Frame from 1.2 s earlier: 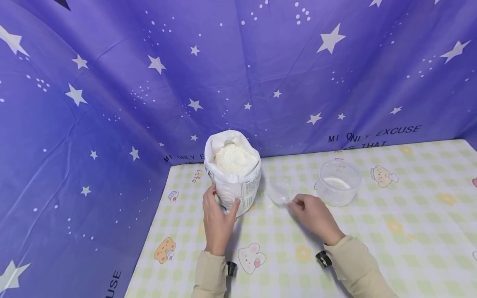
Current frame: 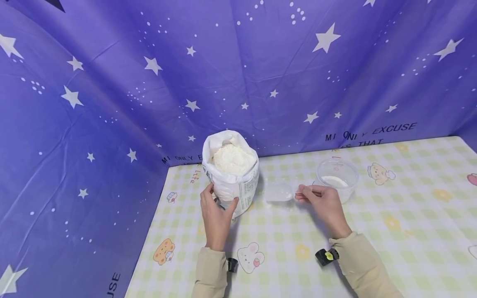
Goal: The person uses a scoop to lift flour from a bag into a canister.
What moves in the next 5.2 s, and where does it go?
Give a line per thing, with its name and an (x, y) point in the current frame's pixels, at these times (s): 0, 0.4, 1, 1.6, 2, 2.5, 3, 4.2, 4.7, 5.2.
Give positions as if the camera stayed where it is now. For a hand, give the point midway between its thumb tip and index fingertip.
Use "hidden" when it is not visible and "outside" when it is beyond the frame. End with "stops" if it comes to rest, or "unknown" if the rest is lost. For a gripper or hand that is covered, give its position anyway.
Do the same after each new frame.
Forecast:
clear plastic scoop: (283, 193) (285, 191) (287, 183) (288, 172) (289, 166) (287, 157) (282, 155) (263, 155) (255, 159) (250, 159)
right hand: (305, 189) (308, 184) (313, 174) (314, 163) (315, 158) (314, 151) (308, 149) (283, 147) (276, 150) (271, 150)

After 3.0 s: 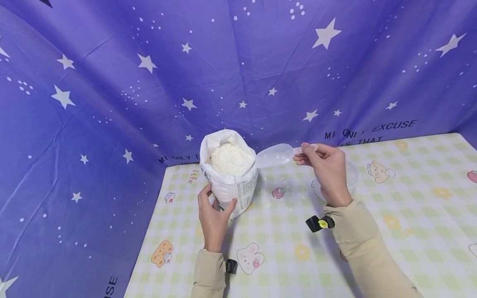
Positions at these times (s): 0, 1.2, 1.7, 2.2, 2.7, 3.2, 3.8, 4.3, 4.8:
clear plastic scoop: (281, 155) (261, 155) (254, 158) (249, 159) (243, 159) (236, 160) (227, 164) (228, 164) (234, 161)
right hand: (308, 148) (282, 146) (275, 149) (270, 150) (258, 152) (250, 155) (238, 160) (238, 162) (246, 158)

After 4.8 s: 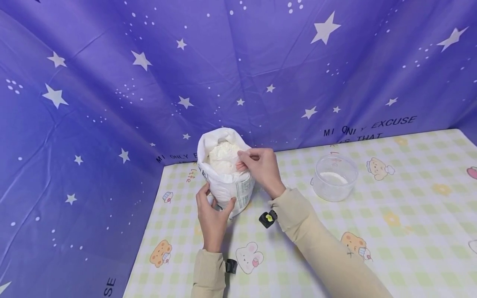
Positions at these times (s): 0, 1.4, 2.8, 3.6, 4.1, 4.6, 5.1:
clear plastic scoop: (232, 160) (241, 161) (272, 158) (290, 158) (304, 158) (319, 156) (336, 157)
right hand: (244, 157) (266, 152) (301, 153) (325, 156) (341, 156) (359, 156) (378, 157)

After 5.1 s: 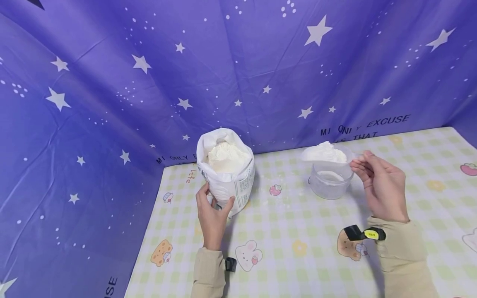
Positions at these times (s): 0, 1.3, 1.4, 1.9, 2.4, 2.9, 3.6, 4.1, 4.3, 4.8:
clear plastic scoop: (331, 155) (356, 160) (355, 159) (354, 163) (346, 167) (343, 167) (346, 164) (349, 160) (348, 157) (336, 152)
right hand: (371, 154) (395, 153) (393, 153) (387, 154) (375, 157) (370, 157) (373, 155) (379, 151) (381, 149) (371, 144)

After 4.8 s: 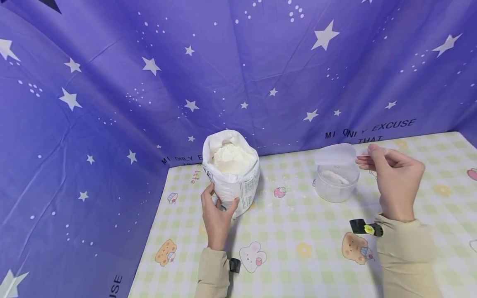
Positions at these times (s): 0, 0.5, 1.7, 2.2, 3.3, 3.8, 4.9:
clear plastic scoop: (341, 155) (323, 151) (279, 148) (268, 149) (249, 154) (242, 156) (228, 160)
right hand: (377, 147) (357, 143) (306, 140) (291, 140) (270, 143) (258, 147) (237, 157)

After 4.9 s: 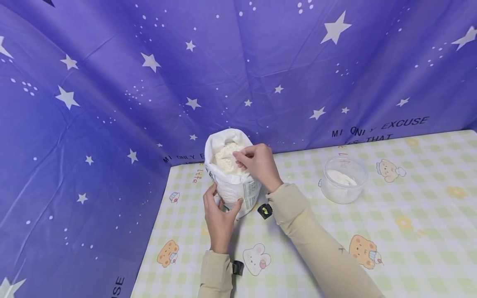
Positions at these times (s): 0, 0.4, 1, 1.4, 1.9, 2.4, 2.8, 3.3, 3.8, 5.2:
clear plastic scoop: (231, 161) (234, 160) (242, 161) (245, 161) (249, 158) (257, 158) (266, 157) (282, 158) (296, 157) (337, 155)
right hand: (240, 158) (245, 154) (260, 149) (268, 149) (273, 149) (284, 150) (295, 150) (313, 153) (329, 152) (379, 153)

